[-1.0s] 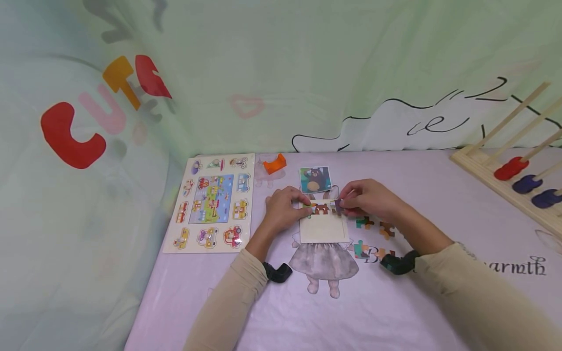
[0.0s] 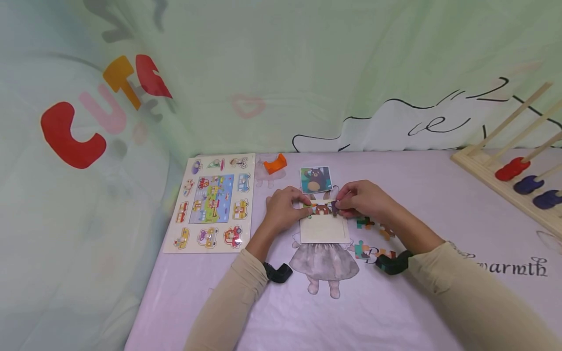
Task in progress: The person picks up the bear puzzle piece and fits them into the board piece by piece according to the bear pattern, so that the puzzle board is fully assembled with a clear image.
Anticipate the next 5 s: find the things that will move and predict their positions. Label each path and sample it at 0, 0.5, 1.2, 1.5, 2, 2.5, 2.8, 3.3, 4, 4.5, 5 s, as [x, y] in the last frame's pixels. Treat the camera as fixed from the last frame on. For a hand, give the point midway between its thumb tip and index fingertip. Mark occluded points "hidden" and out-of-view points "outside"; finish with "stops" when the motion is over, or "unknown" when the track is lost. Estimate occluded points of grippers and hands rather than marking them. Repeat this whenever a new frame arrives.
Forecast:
left hand: [323, 207] [324, 207] [324, 207] [324, 207] [326, 207] [335, 206] [335, 205] [336, 204] [337, 208] [337, 208] [331, 205]

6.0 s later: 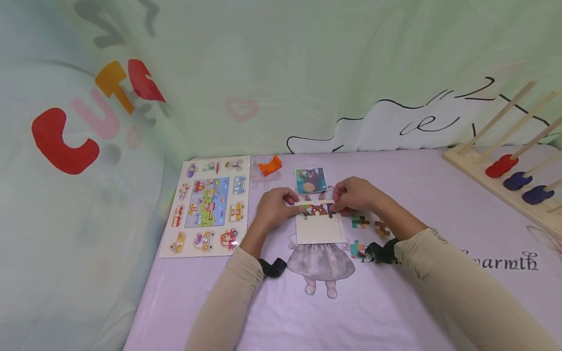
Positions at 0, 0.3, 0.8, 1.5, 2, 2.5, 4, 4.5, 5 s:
green edge puzzle piece: [360, 222] [360, 222] [360, 222] [360, 222] [359, 221] [359, 221] [360, 213] [359, 211] [352, 213]
right hand: [346, 206] [346, 206] [347, 205] [366, 214] [371, 220] [373, 221] [375, 211] [373, 208] [364, 209]

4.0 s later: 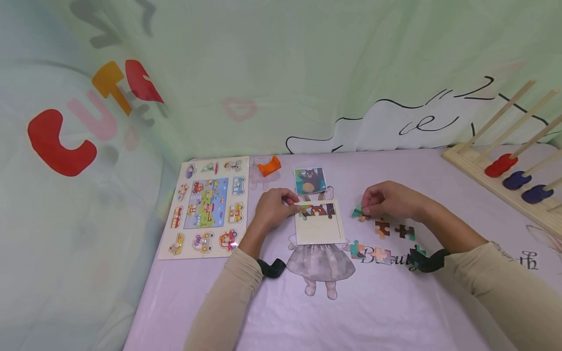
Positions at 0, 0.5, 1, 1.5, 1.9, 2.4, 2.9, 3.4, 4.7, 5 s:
green edge puzzle piece: [360, 214] [358, 212] [351, 214] [347, 215] [338, 217] [328, 219] [318, 221] [311, 223] [305, 222] [305, 222]
right hand: [375, 211] [372, 208] [364, 210] [360, 210] [350, 212] [340, 213] [330, 215] [324, 216] stops

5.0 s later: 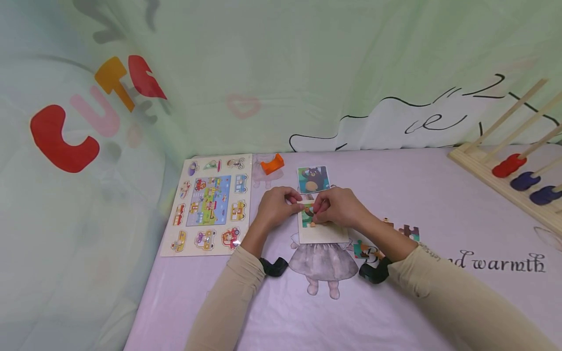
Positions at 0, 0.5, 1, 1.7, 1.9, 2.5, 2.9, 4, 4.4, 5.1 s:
left hand: [315, 203] [315, 203] [316, 207] [315, 207] [315, 207] [315, 207] [315, 208] [317, 214] stops
right hand: [328, 216] [327, 214] [329, 217] [329, 218] [329, 217] [329, 217] [329, 217] [328, 213] [329, 214] [344, 211]

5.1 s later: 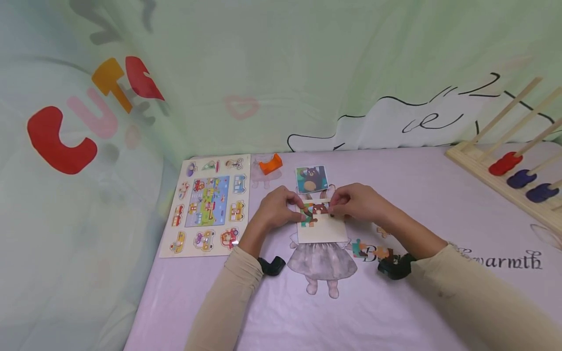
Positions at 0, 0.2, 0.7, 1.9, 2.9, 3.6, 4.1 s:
right hand: [343, 210] [352, 208] [374, 214] [396, 223] stops

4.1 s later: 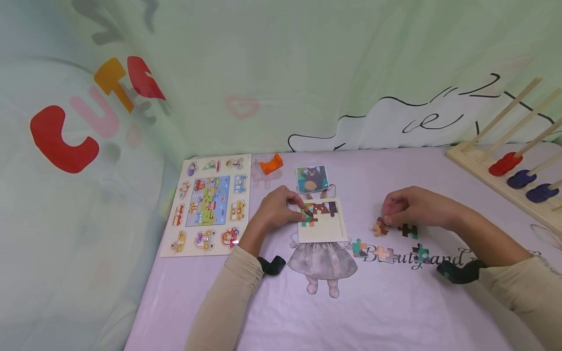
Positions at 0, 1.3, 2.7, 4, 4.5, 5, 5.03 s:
brown bear belly puzzle piece: [380, 226] [340, 220] [319, 220] stops
right hand: [396, 220] [354, 210] [336, 212] [338, 210] [339, 216] stops

